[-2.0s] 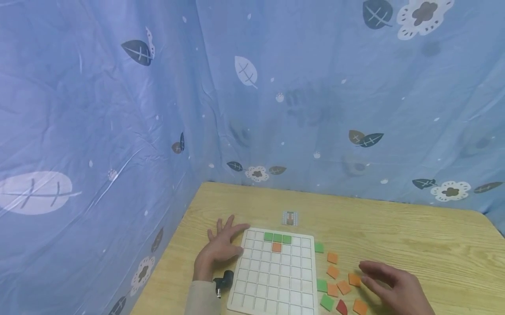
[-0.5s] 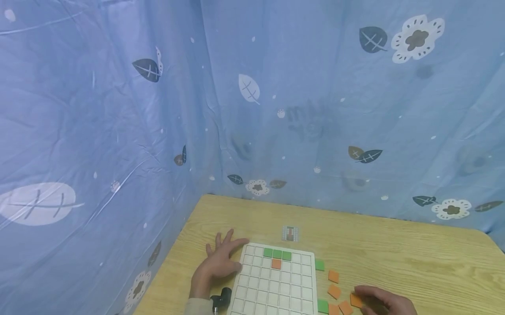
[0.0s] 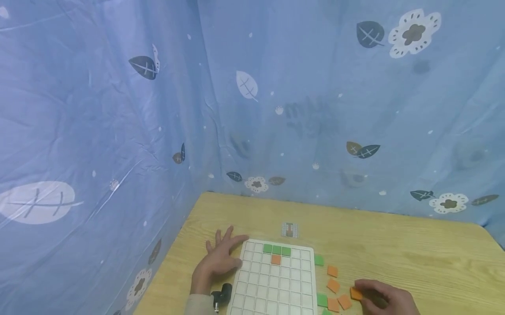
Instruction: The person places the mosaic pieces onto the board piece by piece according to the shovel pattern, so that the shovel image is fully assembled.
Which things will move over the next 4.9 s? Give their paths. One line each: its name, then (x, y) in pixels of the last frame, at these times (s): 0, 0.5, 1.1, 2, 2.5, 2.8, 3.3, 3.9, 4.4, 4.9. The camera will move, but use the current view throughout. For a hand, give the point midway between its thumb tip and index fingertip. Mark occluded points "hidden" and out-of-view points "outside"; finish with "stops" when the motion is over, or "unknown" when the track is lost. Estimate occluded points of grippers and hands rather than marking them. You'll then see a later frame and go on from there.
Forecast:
orange square mosaic tile: (356, 294) (363, 289) (351, 274) (324, 252) (301, 250) (290, 256) (277, 264) (275, 268) stops
right hand: (360, 297) (368, 292) (355, 275) (328, 254) (305, 252) (294, 257) (281, 266) (277, 268) (276, 268) (289, 269)

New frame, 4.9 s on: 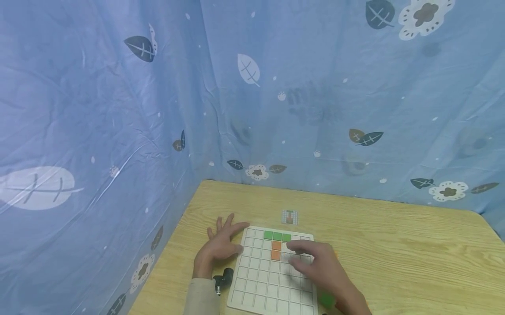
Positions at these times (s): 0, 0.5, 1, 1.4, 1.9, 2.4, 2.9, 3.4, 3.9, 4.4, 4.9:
orange square mosaic tile: (359, 305) (359, 305) (359, 305) (359, 305) (359, 305) (359, 306) (359, 305) (361, 302) (355, 279) (332, 261) (303, 253)
right hand: (290, 256) (336, 267) (371, 288) (370, 297) (364, 304) (364, 309) (361, 309) (365, 303) (360, 282) (335, 262) (306, 257)

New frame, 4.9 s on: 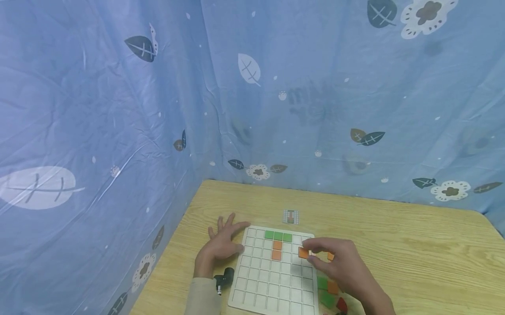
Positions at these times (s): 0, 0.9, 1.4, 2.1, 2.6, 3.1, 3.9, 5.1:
orange square mosaic tile: (304, 253) (277, 264) stops
right hand: (307, 257) (279, 266) (276, 267) (275, 265) (281, 263) (309, 257) (344, 279) (345, 290)

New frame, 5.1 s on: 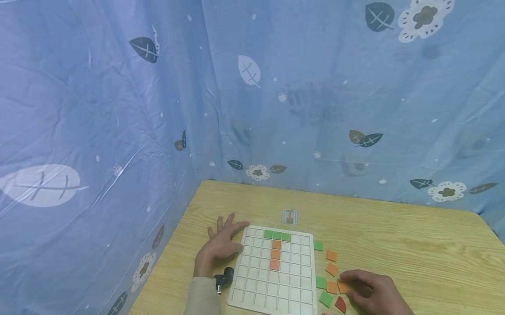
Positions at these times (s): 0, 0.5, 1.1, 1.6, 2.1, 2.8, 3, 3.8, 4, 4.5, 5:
orange square mosaic tile: (343, 286) (345, 282) (321, 275) (291, 274) (277, 275) stops
right hand: (344, 289) (347, 286) (323, 277) (294, 276) (279, 277) (274, 278) (274, 277) (303, 257) (318, 250) (341, 245) (336, 250)

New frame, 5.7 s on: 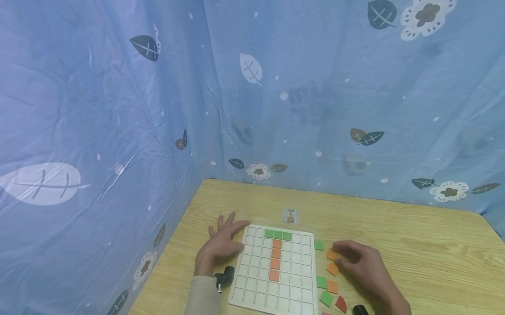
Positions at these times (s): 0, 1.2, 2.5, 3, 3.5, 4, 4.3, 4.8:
orange square mosaic tile: (333, 255) (329, 250) (288, 276) (284, 277) stops
right hand: (335, 255) (331, 252) (289, 278) (284, 279) (284, 277) (302, 266) (317, 261) (334, 264)

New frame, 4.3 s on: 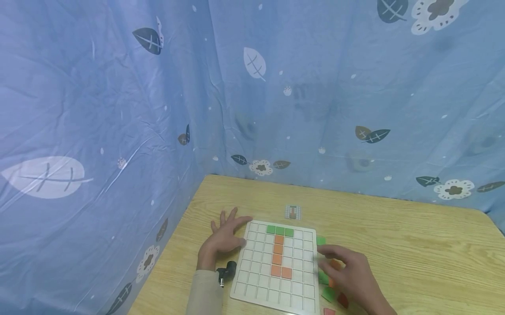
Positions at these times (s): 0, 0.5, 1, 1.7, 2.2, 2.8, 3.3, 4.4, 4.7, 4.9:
orange square mosaic tile: (335, 265) (335, 265) (333, 265) (334, 264) (333, 261) (301, 263) (280, 264) (264, 269) stops
right hand: (320, 259) (337, 262) (334, 267) (335, 268) (334, 263) (303, 264) (281, 269) (264, 270) stops

